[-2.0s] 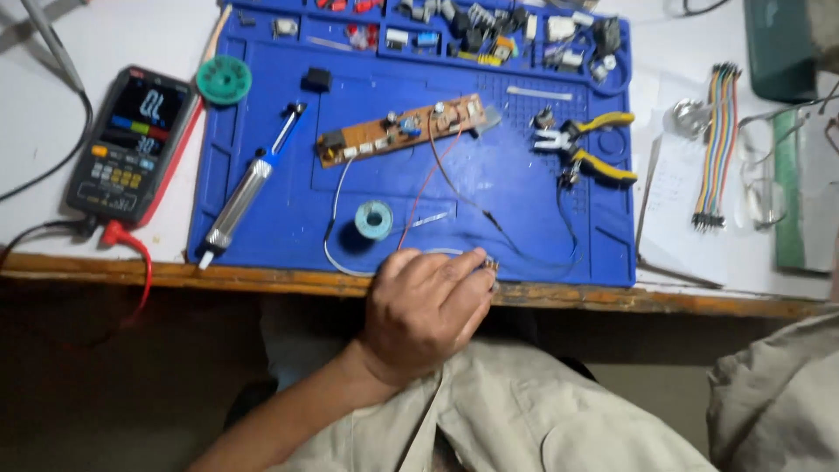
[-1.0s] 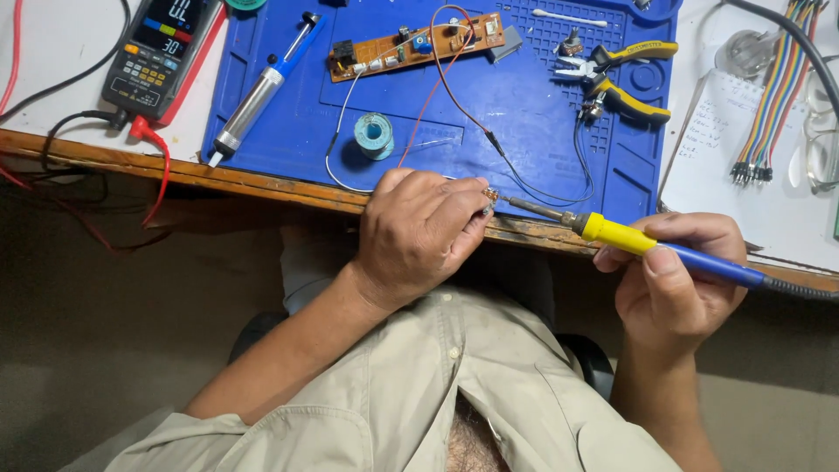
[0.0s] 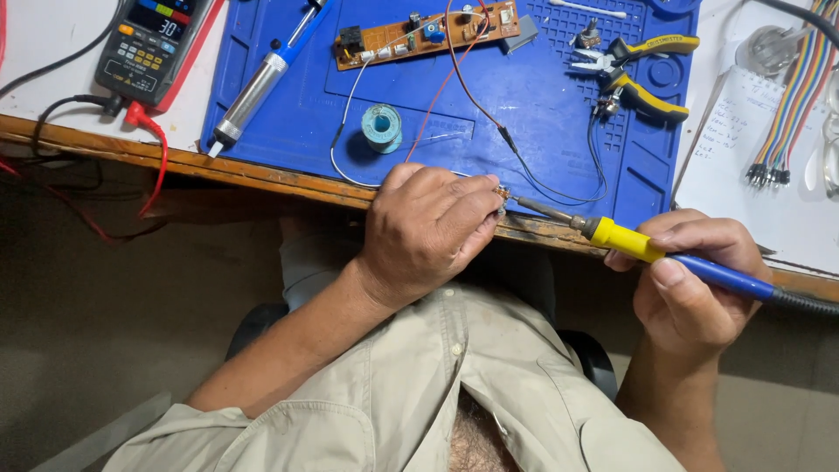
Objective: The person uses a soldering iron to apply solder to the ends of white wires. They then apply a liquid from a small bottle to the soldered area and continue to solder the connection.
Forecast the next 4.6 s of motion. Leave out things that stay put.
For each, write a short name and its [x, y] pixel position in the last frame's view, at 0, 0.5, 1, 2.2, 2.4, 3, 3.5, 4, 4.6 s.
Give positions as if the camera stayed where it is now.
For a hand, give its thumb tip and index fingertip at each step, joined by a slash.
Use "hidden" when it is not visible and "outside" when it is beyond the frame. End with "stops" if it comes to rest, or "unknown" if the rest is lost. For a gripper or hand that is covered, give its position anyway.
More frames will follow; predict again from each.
yellow and blue soldering iron: [645, 248] [650, 247] [644, 248] [645, 251] [644, 251] [636, 258] [637, 261] [665, 256] [809, 235]
right hand: [659, 272]/[661, 238] [666, 270]/[668, 240] [662, 272]/[660, 240] [663, 274]/[666, 245] [665, 273]/[665, 246] [648, 282]/[653, 262] [654, 291]/[658, 271] [681, 287]/[692, 261] [834, 271]/outside

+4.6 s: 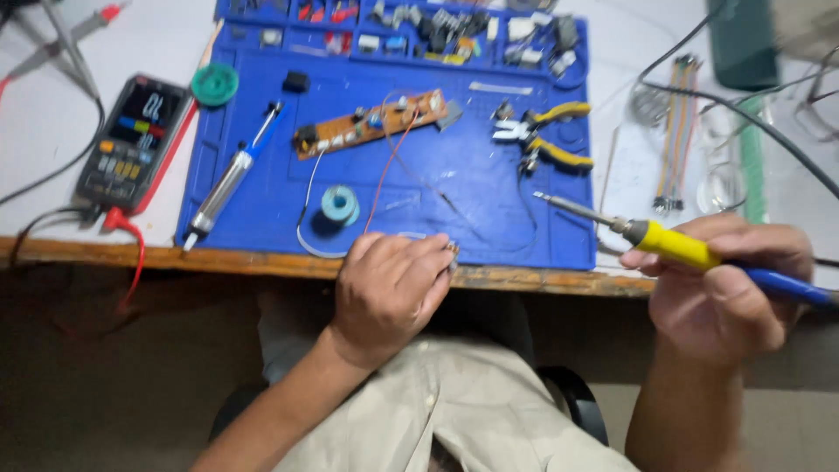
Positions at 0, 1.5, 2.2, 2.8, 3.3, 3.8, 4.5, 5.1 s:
yellow and blue soldering iron: [695, 252] outside hidden hidden hidden hidden hidden hidden
small potentiometer with white wires: [452, 252] [445, 249] [448, 246] [451, 245] [448, 253] [428, 250] [427, 253] [446, 250]
left hand: [447, 259]/[448, 257] [440, 258]/[442, 257] [446, 258]/[441, 259] [446, 258]/[446, 253] [446, 264]/[443, 259] [422, 259]/[425, 245] [418, 258]/[418, 248] [440, 263]/[431, 255]
right hand: [719, 279]/[718, 249] outside unknown

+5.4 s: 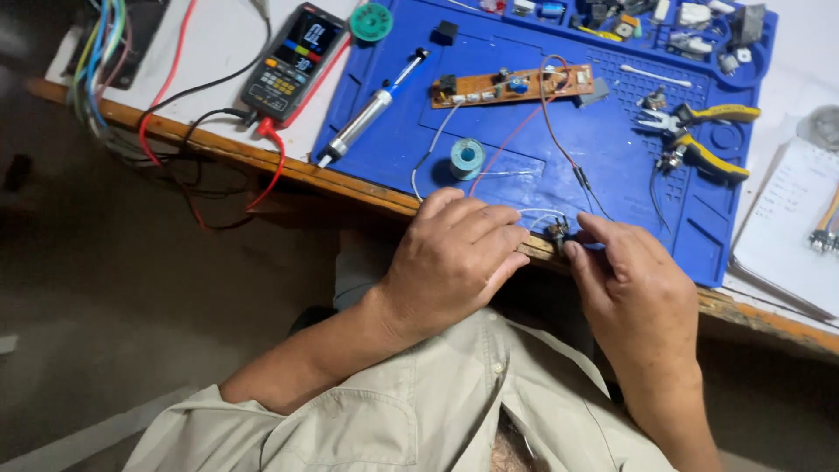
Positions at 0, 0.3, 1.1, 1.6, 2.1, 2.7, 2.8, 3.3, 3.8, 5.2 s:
small amber flux bottle: hidden hidden hidden [530, 292] [542, 323] [539, 305] [538, 304] [536, 268] [533, 263] [533, 260]
white bottle cap with brush: hidden hidden hidden [567, 292] [578, 322] [581, 305] [599, 299] [626, 246] [614, 236] [610, 235]
left hand: [527, 255]/[525, 233] [496, 230]/[488, 215] unknown
right hand: [573, 245]/[586, 216] [582, 252]/[592, 223] [672, 199]/[684, 169] [584, 304]/[607, 314] [595, 340]/[577, 320] [590, 314]/[593, 298] [609, 308]/[614, 299] [632, 253]/[642, 241] [621, 243]/[632, 231] [613, 237]/[623, 228]

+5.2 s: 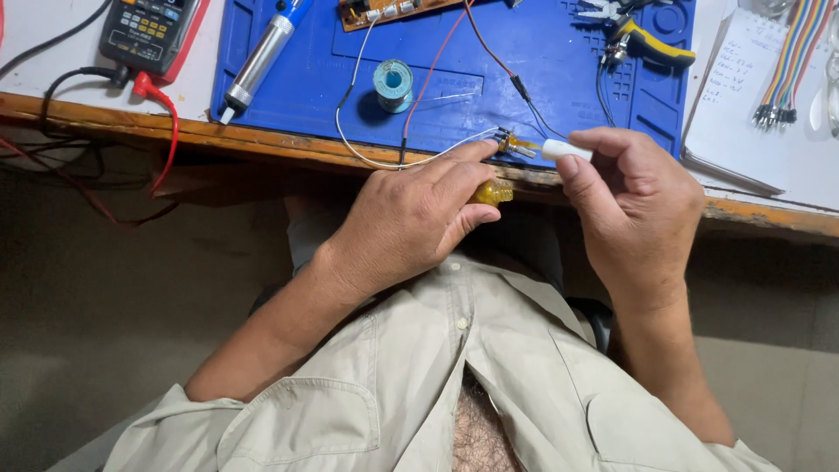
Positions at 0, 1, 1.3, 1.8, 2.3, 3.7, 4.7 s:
small amber flux bottle: [488, 193] [489, 195] [490, 194] [488, 195] [494, 212] [490, 247] [477, 218]
white bottle cap with brush: [564, 152] [562, 147] [563, 144] [605, 173] [591, 214] [535, 246] [515, 210]
left hand: [498, 211]/[489, 174] [498, 214]/[487, 178] [499, 214]/[488, 178] [500, 213]/[486, 177] [504, 231]/[493, 190] [512, 270]/[494, 227] [493, 248]/[466, 211]
right hand: [565, 148]/[574, 138] [569, 144]/[574, 136] [566, 141]/[575, 133] [602, 184]/[621, 164] [588, 225]/[604, 207] [566, 246]/[556, 277] [527, 217]/[536, 197]

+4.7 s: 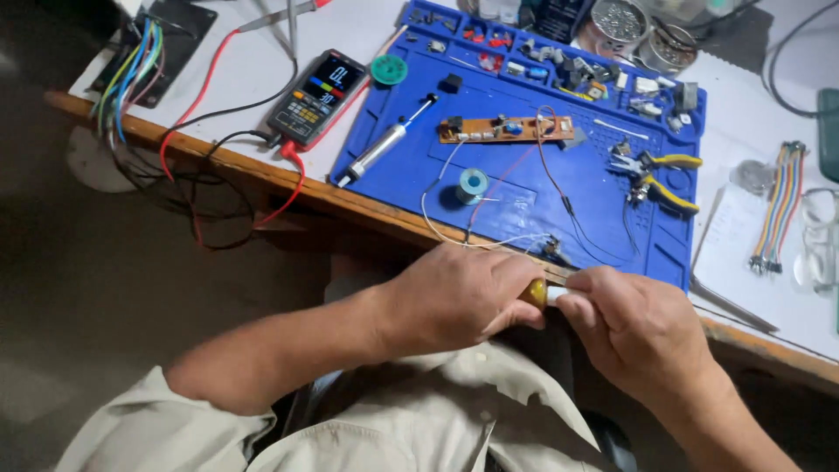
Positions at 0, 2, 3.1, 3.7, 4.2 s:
small potentiometer with white wires: [552, 248] [558, 241] [523, 239] stops
left hand: [543, 321]/[526, 286] [575, 279]/[551, 250] [523, 242]/[528, 232] [517, 245]/[515, 242] [517, 243]/[515, 244]

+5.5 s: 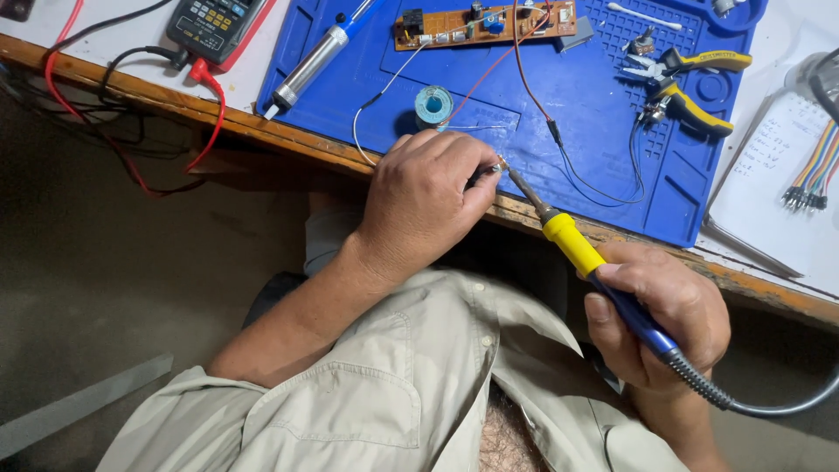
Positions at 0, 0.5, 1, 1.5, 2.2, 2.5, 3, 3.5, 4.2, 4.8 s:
yellow and blue soldering iron: [583, 256] [593, 254] [593, 253] [597, 252] [578, 260] [594, 262] [578, 263] [583, 266] [640, 274] [667, 264]
right hand: [599, 293]/[617, 275] [611, 292]/[628, 272] [611, 291]/[627, 268] [614, 291]/[633, 269] [590, 298]/[608, 280] [602, 302]/[623, 283] [587, 301]/[605, 284] [592, 307]/[601, 289] [658, 314]/[683, 292] [698, 294]/[714, 277]

